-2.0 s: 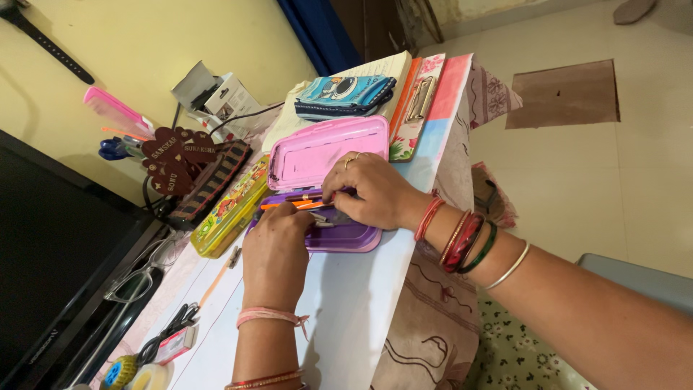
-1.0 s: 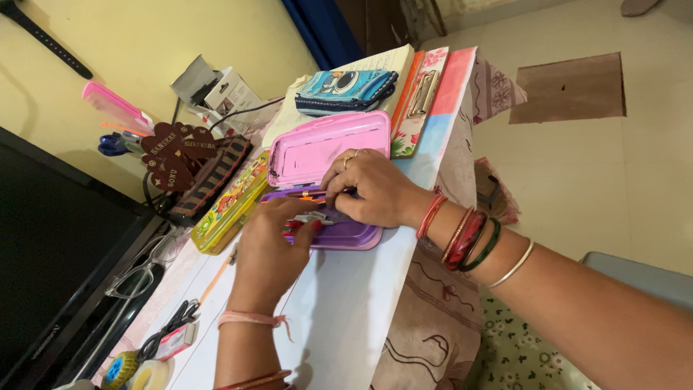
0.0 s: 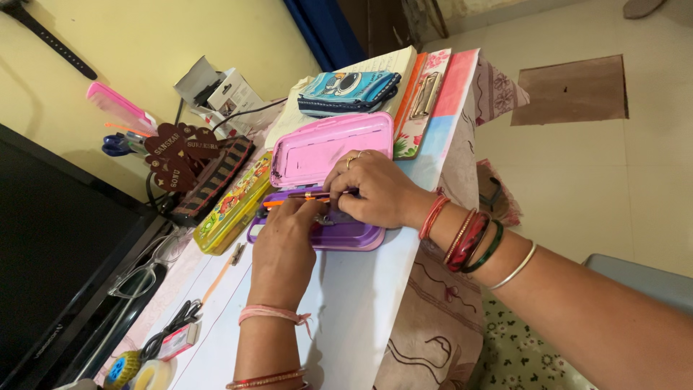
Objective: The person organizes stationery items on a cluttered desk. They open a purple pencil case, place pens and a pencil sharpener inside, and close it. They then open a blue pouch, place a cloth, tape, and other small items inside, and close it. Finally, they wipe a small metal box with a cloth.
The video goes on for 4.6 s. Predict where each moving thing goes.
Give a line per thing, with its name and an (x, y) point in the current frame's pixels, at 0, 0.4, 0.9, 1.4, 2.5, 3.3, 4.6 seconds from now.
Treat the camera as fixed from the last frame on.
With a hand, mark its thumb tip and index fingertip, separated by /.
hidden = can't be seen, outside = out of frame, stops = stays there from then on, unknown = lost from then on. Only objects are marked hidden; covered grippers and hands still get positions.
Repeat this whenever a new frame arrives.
orange pen: (295, 200) (295, 202) (297, 201) (299, 203) (311, 205) (309, 203) (296, 206)
left hand: (303, 231)/(324, 209) (303, 228)/(324, 206) (251, 211)/(264, 195) (266, 224)/(277, 210) (279, 224)/(299, 215) (280, 222)/(294, 214) (263, 228)/(281, 217)

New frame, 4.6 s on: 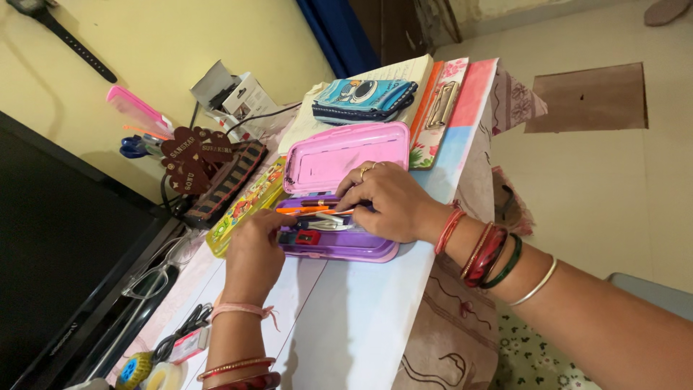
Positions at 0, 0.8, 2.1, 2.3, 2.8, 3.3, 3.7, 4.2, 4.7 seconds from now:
purple and pink pencil case: (341, 204) (347, 211) (321, 235) (319, 234) (329, 229) (325, 243) (315, 244) (273, 246) (209, 212)
orange pen: (307, 210) (334, 215) hidden hidden hidden hidden hidden hidden hidden
left hand: (274, 231)/(292, 220) (307, 212)/(286, 198) (285, 230)/(250, 208) (281, 232)/(249, 212) (233, 236)/(248, 229) (264, 231)/(270, 241) (256, 233)/(258, 244) (227, 237)/(234, 242) (189, 260)/(203, 254)
right hand: (358, 214)/(342, 213) (395, 160)/(407, 121) (347, 247)/(328, 205) (340, 249)/(319, 206) (345, 280)/(334, 213) (362, 257)/(323, 217) (355, 247)/(319, 217) (353, 255)/(325, 193) (272, 229)/(261, 176)

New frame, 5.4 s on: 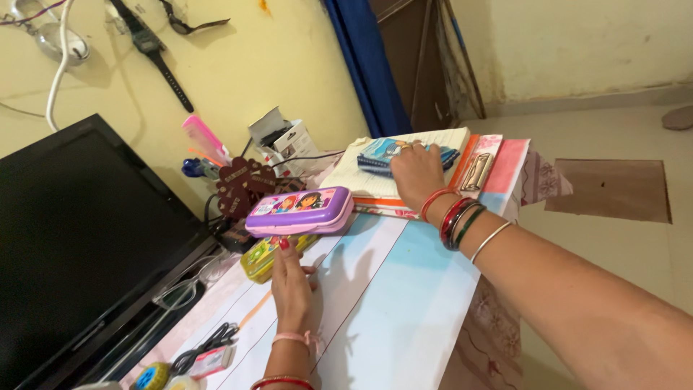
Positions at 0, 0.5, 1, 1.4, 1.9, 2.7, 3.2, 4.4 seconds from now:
blue zippered pouch: (405, 158) (273, 233) (277, 274) (275, 268) (279, 252) (266, 291) (265, 300) (267, 293)
grey cloth: outside outside outside outside outside outside outside (85, 322)
clear tape roll: (182, 385) (182, 385) (182, 385) (182, 385) (182, 385) (205, 381) (191, 289) (218, 366)
left hand: (286, 242)/(298, 237) (214, 257)/(234, 248) (227, 259)/(221, 257) (230, 284)/(218, 274) (272, 268)/(238, 247) (213, 367)/(190, 371) (199, 300)/(187, 298) (39, 353)/(28, 364)
right hand: (405, 174)/(405, 175) (301, 208)/(304, 204) (296, 262)/(295, 261) (332, 251)/(300, 257) (324, 287)/(316, 225) (319, 272)/(299, 245) (316, 267)/(299, 248) (319, 262)/(297, 247)

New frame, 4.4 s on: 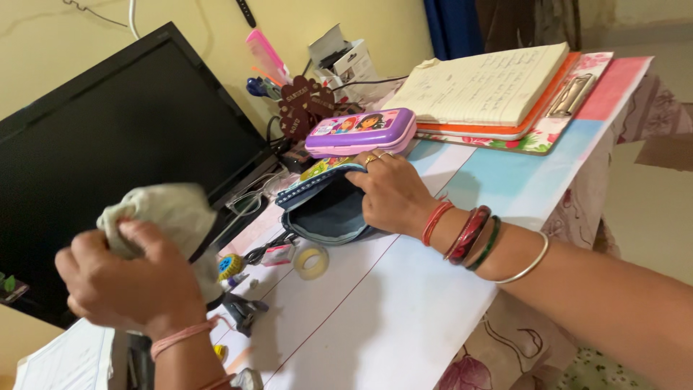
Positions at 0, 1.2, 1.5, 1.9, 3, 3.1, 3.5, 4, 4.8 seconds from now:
blue zippered pouch: (328, 204) (333, 207) (332, 204) (331, 199) (333, 207) (334, 203) (323, 204) (328, 212) (321, 220)
grey cloth: (165, 225) (348, 214) (323, 210) (352, 213) (311, 223) (315, 211) (365, 206) (320, 219) (357, 204)
left hand: (134, 238)/(127, 246) (356, 231)/(348, 225) (310, 222)/(306, 227) (355, 236)/(345, 223) (311, 205)/(302, 195) (323, 201)/(309, 187) (382, 216)/(372, 201) (327, 219)/(316, 219) (369, 220)/(364, 200)
right hand: (371, 194)/(350, 178) (373, 200)/(345, 175) (377, 202)/(347, 182) (374, 194)/(341, 166) (362, 204)/(333, 156) (352, 191)/(336, 155) (367, 168)/(356, 175) (353, 176)/(347, 186) (365, 195)/(361, 182)

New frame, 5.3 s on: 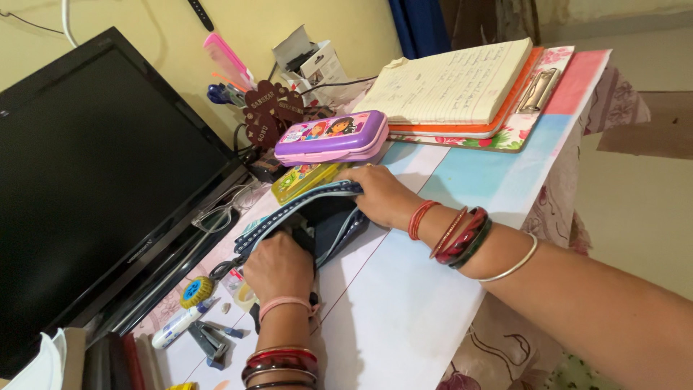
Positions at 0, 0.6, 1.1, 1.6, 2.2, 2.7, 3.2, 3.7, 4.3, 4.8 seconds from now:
blue zippered pouch: (303, 225) (308, 214) (317, 201) (308, 210) (312, 211) (326, 194) (309, 192) (297, 191) (315, 224) (308, 226)
grey cloth: (295, 235) (352, 235) (319, 213) (326, 208) (331, 223) (230, 226) (112, 307) (150, 310) (134, 327) (134, 327)
left hand: (288, 242)/(287, 249) (361, 236)/(362, 220) (322, 244)/(318, 248) (319, 241)/(324, 225) (335, 243)/(332, 221) (185, 236)/(195, 226) (164, 288)/(147, 306) (160, 265)/(159, 279) (173, 274)/(174, 266) (202, 293)/(200, 284)
right hand: (355, 196)/(336, 182) (359, 180)/(343, 158) (363, 175)/(340, 156) (355, 185)/(335, 164) (351, 185)/(336, 169) (353, 175)/(343, 150) (350, 183)/(329, 157) (333, 199)/(316, 181) (342, 203)/(333, 157) (320, 224)/(323, 234)

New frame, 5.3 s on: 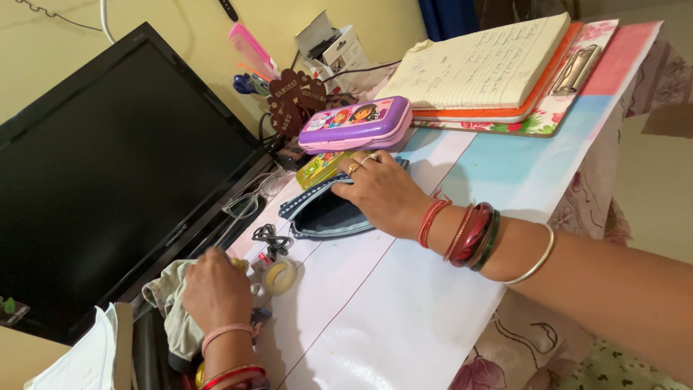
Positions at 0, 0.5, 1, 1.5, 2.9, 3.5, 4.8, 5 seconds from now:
yellow and blue tape measure: (238, 265) (238, 265) (238, 265) (238, 265) (234, 267) (330, 217) (373, 193) (373, 193)
white glue tube with blue cap: hidden (314, 208) hidden hidden (334, 203) stops
left hand: (229, 263)/(225, 264) (299, 197)/(292, 200) (320, 230)/(323, 221) (338, 232)/(340, 212) (243, 270)/(225, 257) (321, 227)/(316, 220) (370, 218)/(368, 204) (368, 218)/(367, 202)
right hand: (360, 194)/(342, 191) (359, 192)/(346, 183) (358, 194)/(342, 187) (358, 198)/(342, 188) (362, 192)/(338, 188) (361, 187)/(344, 185) (366, 177)/(365, 159) (375, 177)/(366, 160)

